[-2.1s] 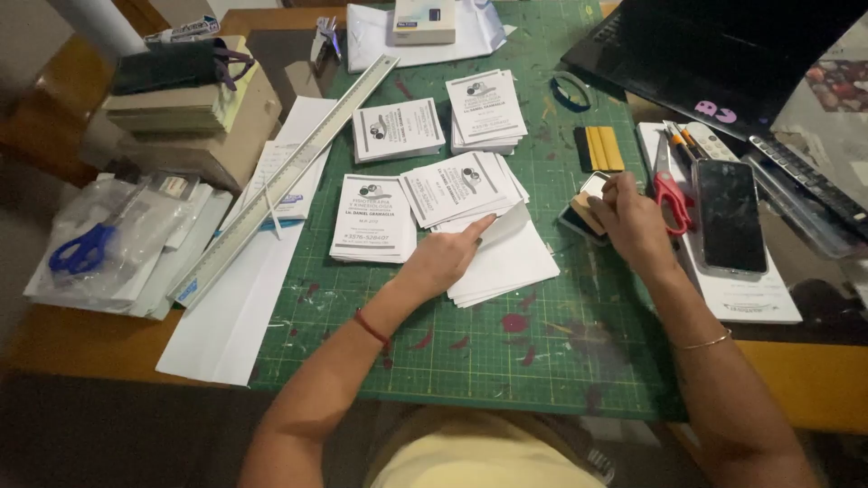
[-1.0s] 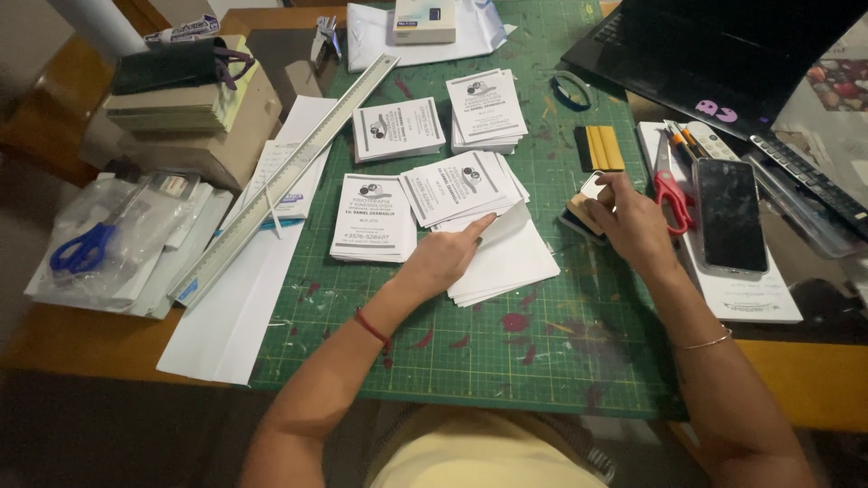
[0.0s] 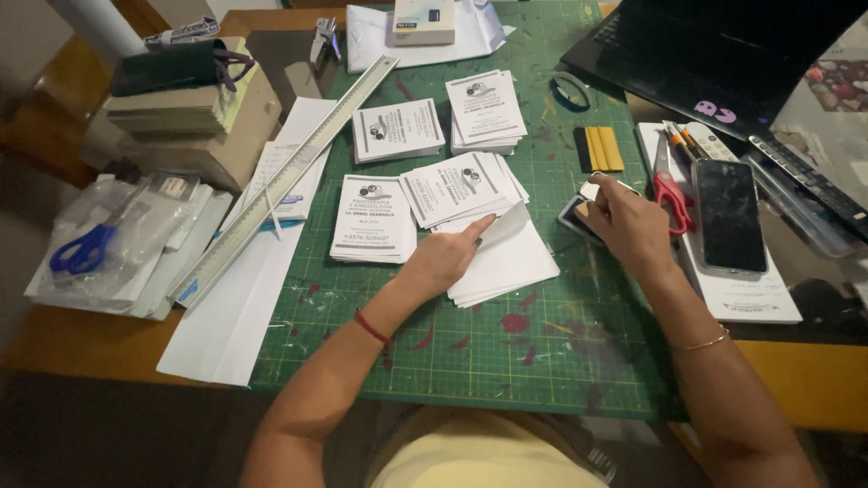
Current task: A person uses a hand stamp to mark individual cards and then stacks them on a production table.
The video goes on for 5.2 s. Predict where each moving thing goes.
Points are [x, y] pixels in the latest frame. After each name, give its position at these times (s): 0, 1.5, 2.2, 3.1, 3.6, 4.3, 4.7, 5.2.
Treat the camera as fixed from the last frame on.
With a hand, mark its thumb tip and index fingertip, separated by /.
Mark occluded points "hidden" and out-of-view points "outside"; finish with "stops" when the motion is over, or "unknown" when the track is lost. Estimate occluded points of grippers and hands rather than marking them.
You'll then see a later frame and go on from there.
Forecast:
wooden hand stamp: [590, 211] [511, 253] [505, 261] [601, 201] stops
white printed folded card: [502, 251] [488, 256] [484, 256] [475, 179] [461, 184] [451, 187] stops
left hand: [473, 247]/[494, 213] [471, 241]/[489, 207] [473, 241]/[490, 206] [448, 165]/[467, 144] [487, 231]/[482, 193] [506, 291]/[491, 233] [506, 291]/[504, 251] [498, 269]/[499, 254]
right hand: [594, 203]/[591, 180] [514, 252]/[518, 237] [506, 257]/[512, 240] [614, 189]/[622, 181] [609, 196]/[623, 184] [604, 198]/[617, 184] stops

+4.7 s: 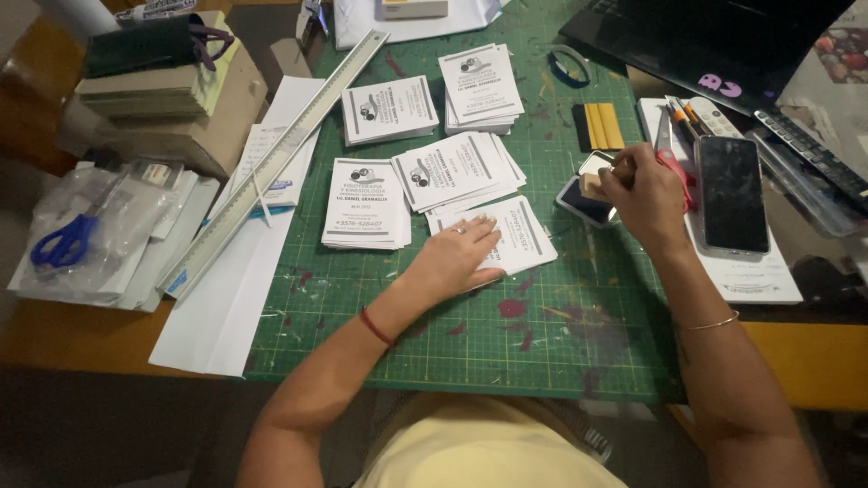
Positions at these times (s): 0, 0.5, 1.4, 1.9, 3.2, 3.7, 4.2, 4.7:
wooden hand stamp: [599, 184] [597, 184] [596, 186] [578, 204] [587, 189] [512, 242] [505, 251] [584, 189]
left hand: [502, 275]/[500, 233] [494, 252]/[495, 237] [498, 258]/[500, 234] [484, 244]/[497, 221] [474, 241]/[500, 218] [470, 234]/[496, 213] [470, 236]/[495, 216] [469, 234]/[495, 207]
right hand: [604, 177]/[614, 161] [604, 177]/[611, 164] [603, 178]/[609, 165] [578, 195]/[590, 181] [586, 183]/[601, 171] [518, 236]/[517, 216] [508, 243]/[512, 226] [595, 182]/[603, 167]

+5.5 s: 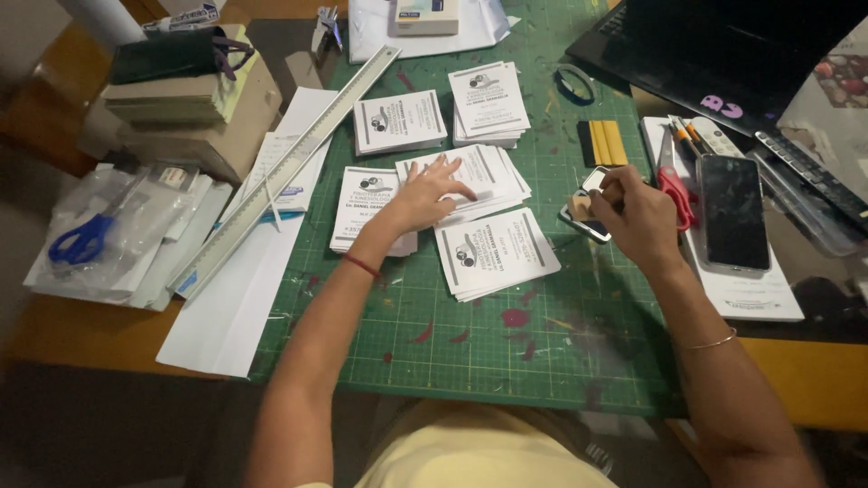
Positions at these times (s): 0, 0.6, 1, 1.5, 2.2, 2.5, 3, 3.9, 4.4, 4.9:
left hand: [452, 202]/[474, 199] outside/[704, 435] [573, 346]/[599, 271] [509, 289]/[501, 232] [505, 288]/[499, 235] [505, 289]/[500, 235] [504, 289]/[502, 234] [504, 278]/[505, 236] [505, 284]/[504, 238] [502, 261]/[503, 225]

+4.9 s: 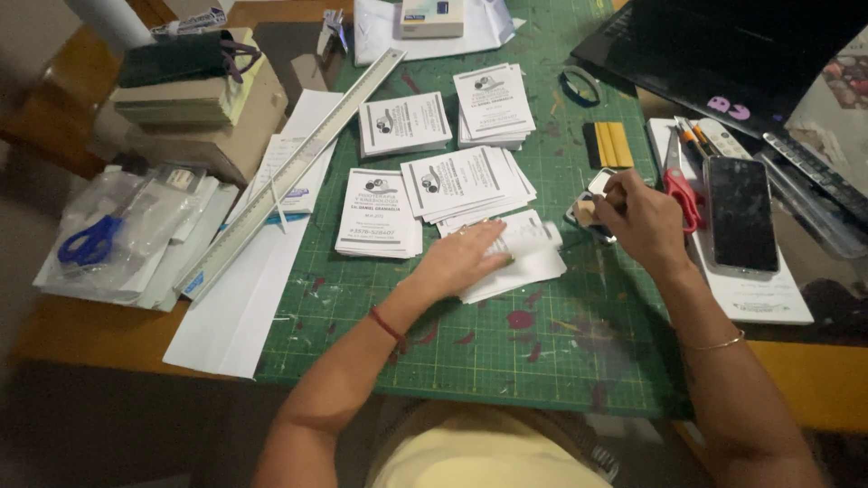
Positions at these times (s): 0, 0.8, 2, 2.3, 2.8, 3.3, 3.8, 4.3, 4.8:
wooden hand stamp: [591, 210] [592, 204] stops
left hand: [507, 261]/[508, 225] [501, 241]/[516, 202] [487, 259]/[527, 238] [500, 253]/[521, 228] [493, 246]/[508, 214] [488, 245]/[514, 200] [489, 246]/[516, 217] stops

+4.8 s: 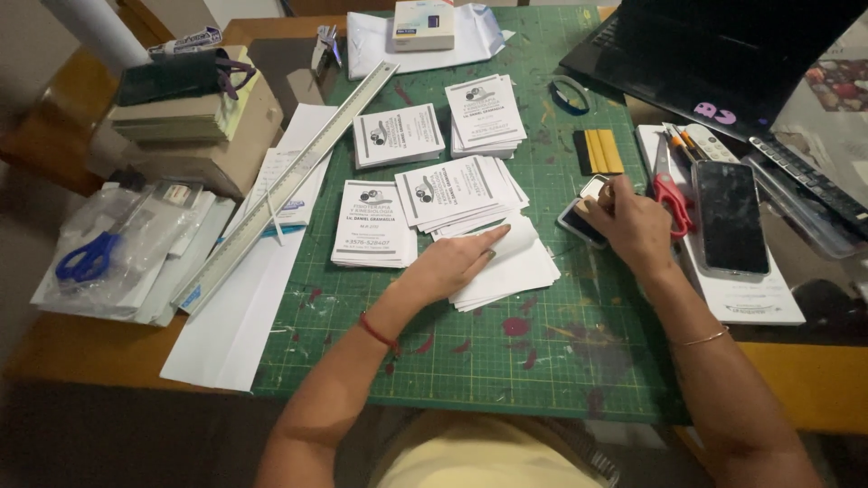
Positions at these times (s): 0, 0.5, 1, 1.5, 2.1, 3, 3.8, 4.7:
wooden hand stamp: [590, 206] [596, 198] [593, 205] [586, 210] [553, 236] [505, 272] [584, 210] [583, 213]
white printed folded card: [502, 258] [502, 259] [502, 258] [503, 259] [501, 257] [486, 258] [496, 259] [463, 187]
left hand: [488, 255]/[509, 223] [485, 254]/[507, 224] [486, 254]/[509, 222] [486, 252]/[508, 220] [476, 241]/[494, 212] [481, 243]/[499, 214] [479, 248]/[497, 218] [444, 185]/[466, 166]
right hand: [588, 203]/[607, 199] [588, 199]/[613, 192] [585, 201]/[607, 192] [582, 206]/[599, 193] [560, 232]/[567, 215] [507, 270]/[511, 251] [588, 205]/[596, 195] [585, 207]/[596, 191]

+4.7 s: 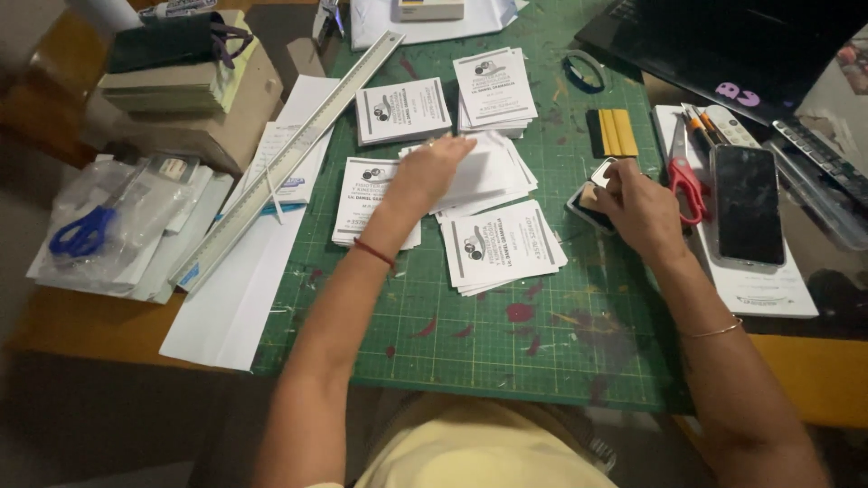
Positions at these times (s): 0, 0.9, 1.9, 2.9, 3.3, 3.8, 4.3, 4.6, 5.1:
white printed folded card: [469, 167] [448, 169] stops
left hand: [449, 164]/[472, 145] [506, 276]/[501, 227] [500, 251]/[503, 222] [495, 246]/[505, 223] [497, 256]/[510, 230] [494, 245]/[505, 225] [492, 238]/[499, 222] stops
right hand: [596, 191]/[608, 174] [598, 191]/[606, 174] [590, 184]/[625, 147] [566, 210]/[559, 212] [595, 186]/[605, 162] [593, 191]/[601, 165] [590, 195]/[599, 169] [592, 198]/[601, 166] [598, 209]/[599, 170]

